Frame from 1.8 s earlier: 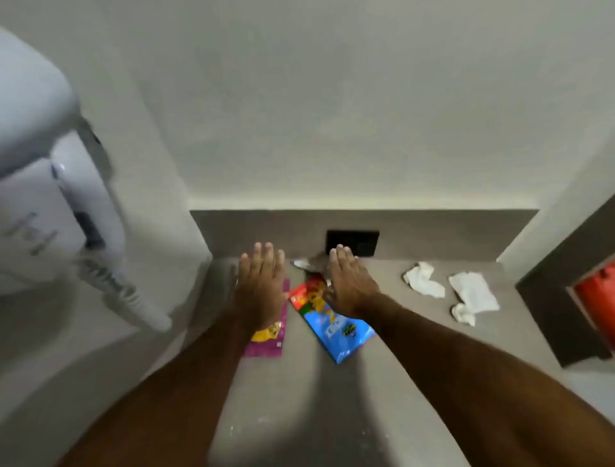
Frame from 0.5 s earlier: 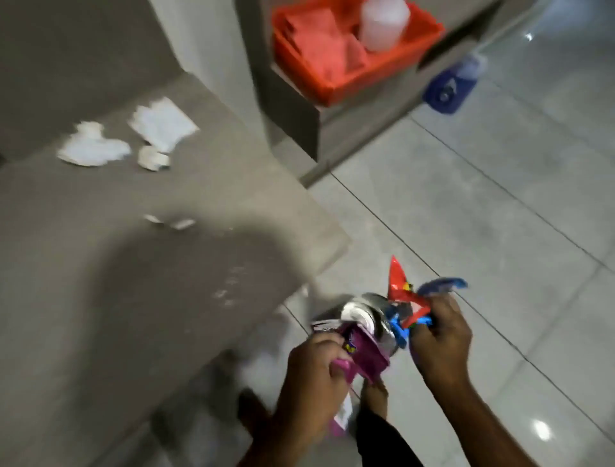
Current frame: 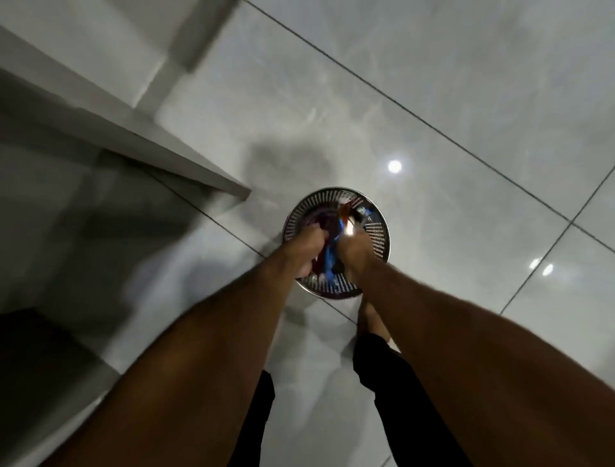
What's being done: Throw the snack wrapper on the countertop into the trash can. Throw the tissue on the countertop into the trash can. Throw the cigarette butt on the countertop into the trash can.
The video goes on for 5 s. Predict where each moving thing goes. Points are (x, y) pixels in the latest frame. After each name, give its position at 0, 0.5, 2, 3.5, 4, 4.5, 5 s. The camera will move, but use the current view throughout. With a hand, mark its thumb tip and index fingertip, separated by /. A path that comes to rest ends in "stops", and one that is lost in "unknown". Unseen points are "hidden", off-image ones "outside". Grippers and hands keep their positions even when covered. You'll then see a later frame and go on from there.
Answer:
purple snack wrapper: (322, 241) hidden hidden hidden hidden (307, 226) (307, 226)
left hand: (331, 239)/(343, 241) (306, 210)/(306, 180) unknown
right hand: (336, 241)/(338, 238) (377, 223)/(355, 217) unknown

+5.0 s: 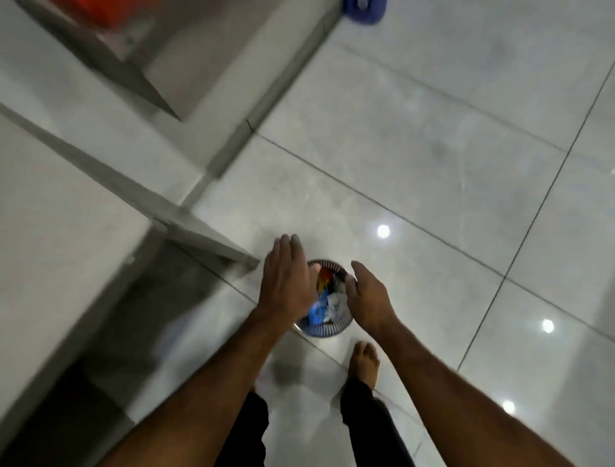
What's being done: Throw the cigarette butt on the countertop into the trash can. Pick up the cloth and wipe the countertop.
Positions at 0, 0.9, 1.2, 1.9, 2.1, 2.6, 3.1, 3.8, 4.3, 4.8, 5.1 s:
pink cloth: hidden hidden outside (343, 265) (346, 289) (292, 318) outside (1, 311) outside outside outside
round metal trash can: (324, 299) (324, 299) (324, 299) (324, 299) (320, 299) (262, 337) (154, 394) (154, 400) (139, 399) outside outside
left hand: (314, 265)/(290, 237) outside outside (322, 299)/(300, 286) (315, 317)/(313, 328) (239, 383)/(236, 361) outside (79, 459)/(97, 441) (21, 450)/(103, 423) outside outside

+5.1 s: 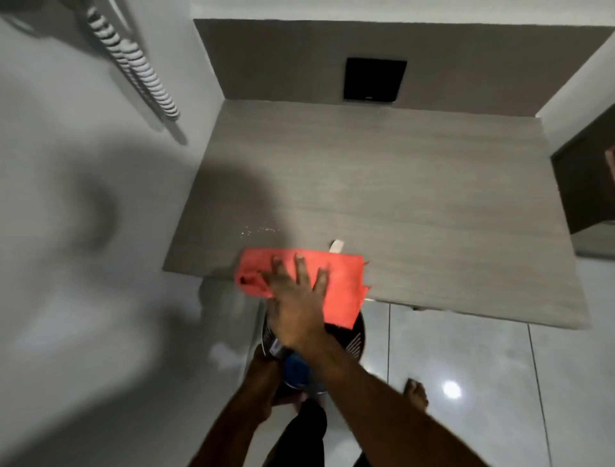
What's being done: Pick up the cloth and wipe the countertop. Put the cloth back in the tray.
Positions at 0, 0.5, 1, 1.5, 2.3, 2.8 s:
pink cloth: (306, 281) (307, 181) (310, 333) (451, 368) (577, 401) outside
round metal trash can: (313, 349) (247, 320) (287, 343) (406, 370) (569, 408) (569, 408)
left hand: (297, 347)/(304, 355) (227, 336)/(229, 322) (270, 353)/(276, 348) (381, 381)/(385, 368) (603, 378)/(570, 391) outside
right hand: (270, 297)/(263, 271) (273, 188)/(267, 169) (284, 357)/(280, 331) (455, 379)/(457, 365) (572, 431)/(577, 409) outside

